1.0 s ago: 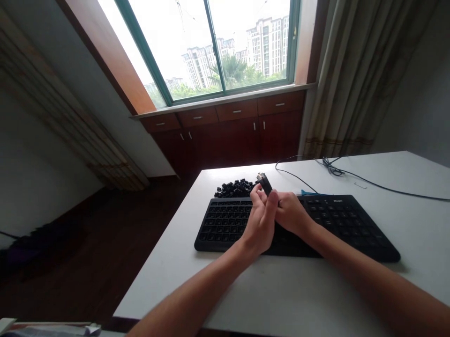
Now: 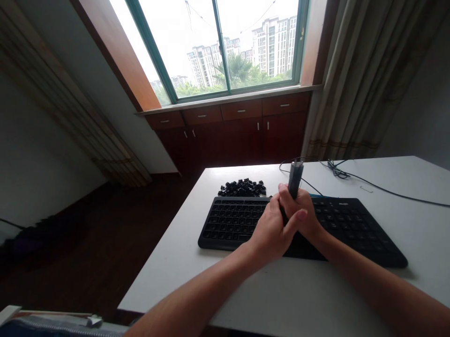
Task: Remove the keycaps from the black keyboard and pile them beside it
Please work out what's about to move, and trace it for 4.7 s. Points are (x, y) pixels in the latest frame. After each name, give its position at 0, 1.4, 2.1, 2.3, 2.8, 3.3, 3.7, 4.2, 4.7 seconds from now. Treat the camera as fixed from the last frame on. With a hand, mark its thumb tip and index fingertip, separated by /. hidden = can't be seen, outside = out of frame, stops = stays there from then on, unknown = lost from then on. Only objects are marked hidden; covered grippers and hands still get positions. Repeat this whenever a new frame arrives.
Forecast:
dark gray keycap puller tool: (295, 182) (311, 175) (296, 175) (290, 178) (293, 177) (300, 175) (294, 178) (286, 182) (280, 185)
left hand: (302, 215)/(287, 192) (259, 199)/(264, 194) (284, 220)/(292, 218) (283, 220)/(292, 219) (278, 218)/(288, 221) (277, 219)/(288, 224) (276, 217)/(288, 224) (272, 209)/(277, 201) (298, 192)/(283, 181)
right hand: (279, 187)/(286, 204) (291, 179)/(297, 196) (280, 182)/(291, 200) (277, 185)/(286, 199) (278, 184)/(288, 199) (284, 180)/(294, 200) (279, 184)/(290, 202) (272, 191)/(281, 203) (272, 190)/(272, 200)

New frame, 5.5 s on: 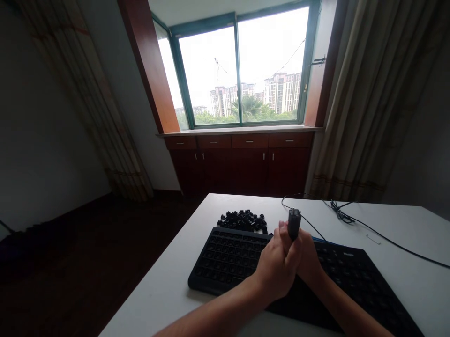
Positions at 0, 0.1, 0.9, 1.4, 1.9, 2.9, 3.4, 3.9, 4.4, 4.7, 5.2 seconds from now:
dark gray keycap puller tool: (293, 227) (294, 224) (322, 218) (322, 218) (315, 218) (302, 219) (306, 221) (302, 224) (298, 224) (289, 222) (300, 221)
left hand: (300, 242)/(295, 227) (300, 242)/(294, 225) (283, 259)/(287, 260) (261, 228)/(268, 228) (287, 250)/(288, 246) (292, 260)/(294, 246) (290, 260)/(293, 233) (297, 267)/(289, 226) (317, 239)/(311, 234) (304, 238)/(300, 230) (314, 252)/(299, 225)
right hand: (279, 225)/(284, 241) (279, 224)/(285, 241) (302, 217)/(306, 238) (301, 217)/(308, 238) unknown

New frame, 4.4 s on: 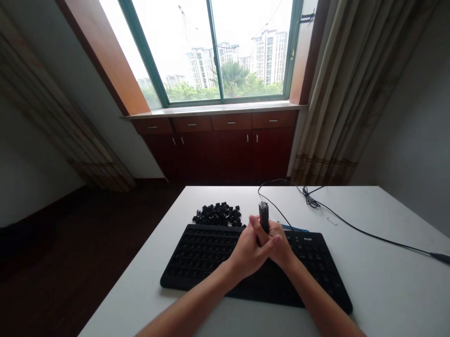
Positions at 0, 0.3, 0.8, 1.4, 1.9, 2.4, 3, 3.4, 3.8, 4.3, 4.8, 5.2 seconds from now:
dark gray keycap puller tool: (264, 220) (256, 219) (266, 217) (273, 218) (276, 215) (272, 216) (268, 216) (264, 218) (253, 224) (262, 227) (265, 228) (277, 221)
left hand: (277, 236)/(275, 229) (267, 236)/(267, 225) (274, 247)/(266, 220) (265, 243)/(265, 237) (263, 251)/(264, 238) (260, 251)/(263, 243) (258, 249)/(255, 242) (256, 234)/(258, 215) (269, 245)/(263, 226) (275, 256)/(268, 232) (277, 259)/(267, 227) (277, 263)/(266, 226)
right hand: (251, 220)/(257, 236) (245, 221)/(256, 237) (251, 217)/(259, 235) (259, 216)/(264, 226) (261, 214)/(270, 236) (258, 217)/(266, 236) (253, 221)/(260, 229) (249, 222)/(257, 236) (242, 228)/(255, 242) (250, 230)/(261, 242) (251, 229)/(261, 244) (260, 218)/(265, 237)

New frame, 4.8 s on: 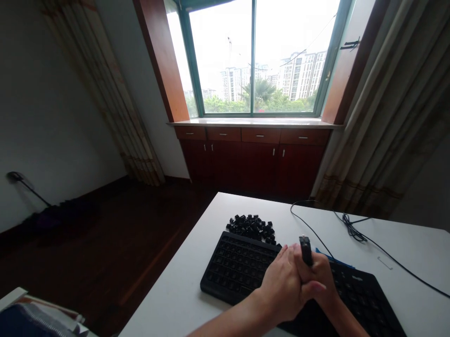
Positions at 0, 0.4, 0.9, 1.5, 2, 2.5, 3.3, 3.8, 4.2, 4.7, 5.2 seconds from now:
dark gray keycap puller tool: (307, 253) (323, 247) (339, 247) (336, 246) (347, 240) (338, 236) (336, 250) (333, 250) (333, 247) (327, 248) (331, 248)
left hand: (329, 292)/(309, 252) (328, 297)/(308, 250) (300, 271)/(297, 264) (279, 240)/(280, 241) (293, 254)/(294, 253) (295, 278)/(299, 270) (283, 282)/(283, 273) (289, 296)/(288, 284) (289, 296)/(289, 286) (288, 297)/(291, 289) (299, 281)/(301, 275)
right hand: (291, 250)/(302, 269) (303, 240)/(308, 263) (315, 238)/(320, 265) (312, 239)/(317, 264) (322, 233)/(330, 255) (314, 232)/(318, 243) (316, 240)/(316, 260) (312, 239)/(313, 262) (312, 239)/(313, 263) (307, 238)/(309, 263) (312, 241)/(311, 253)

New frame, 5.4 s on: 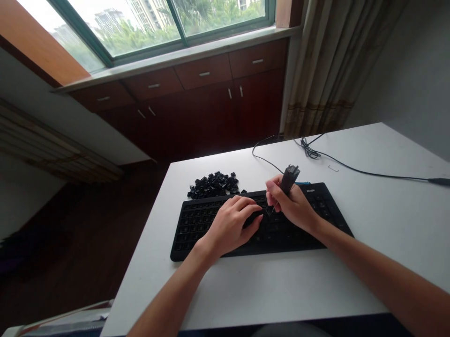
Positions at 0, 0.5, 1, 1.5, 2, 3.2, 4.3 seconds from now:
dark gray keycap puller tool: (287, 183) (289, 192) (287, 194) (280, 192) (268, 178) (270, 191) (267, 188)
left hand: (261, 216)/(264, 210) (260, 220)/(263, 211) (259, 220)/(265, 209) (260, 219)/(265, 214) (262, 219)/(264, 209) (259, 219)/(260, 216) (273, 221)/(258, 187)
right hand: (270, 184)/(270, 193) (269, 193)/(274, 211) (268, 194)/(270, 207) (263, 194)/(270, 204) (254, 180)/(262, 200) (249, 196)/(262, 218) (251, 191)/(263, 208)

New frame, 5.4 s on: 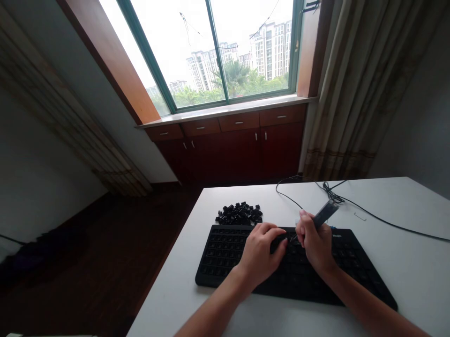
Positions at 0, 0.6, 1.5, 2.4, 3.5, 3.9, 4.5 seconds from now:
dark gray keycap puller tool: (321, 217) (317, 216) (297, 221) (291, 229) (293, 237) (289, 239) (287, 236)
left hand: (284, 241)/(287, 233) (253, 220)/(253, 219) (285, 268)/(279, 255) (287, 270)/(279, 257) (290, 274)/(283, 247) (297, 284)/(294, 236) (285, 267)/(291, 249)
right hand: (301, 211)/(304, 234) (297, 212)/(300, 236) (281, 226)/(289, 240) (280, 233)/(286, 254) (276, 241)/(282, 252) (273, 242)/(283, 255) (271, 237)/(282, 257)

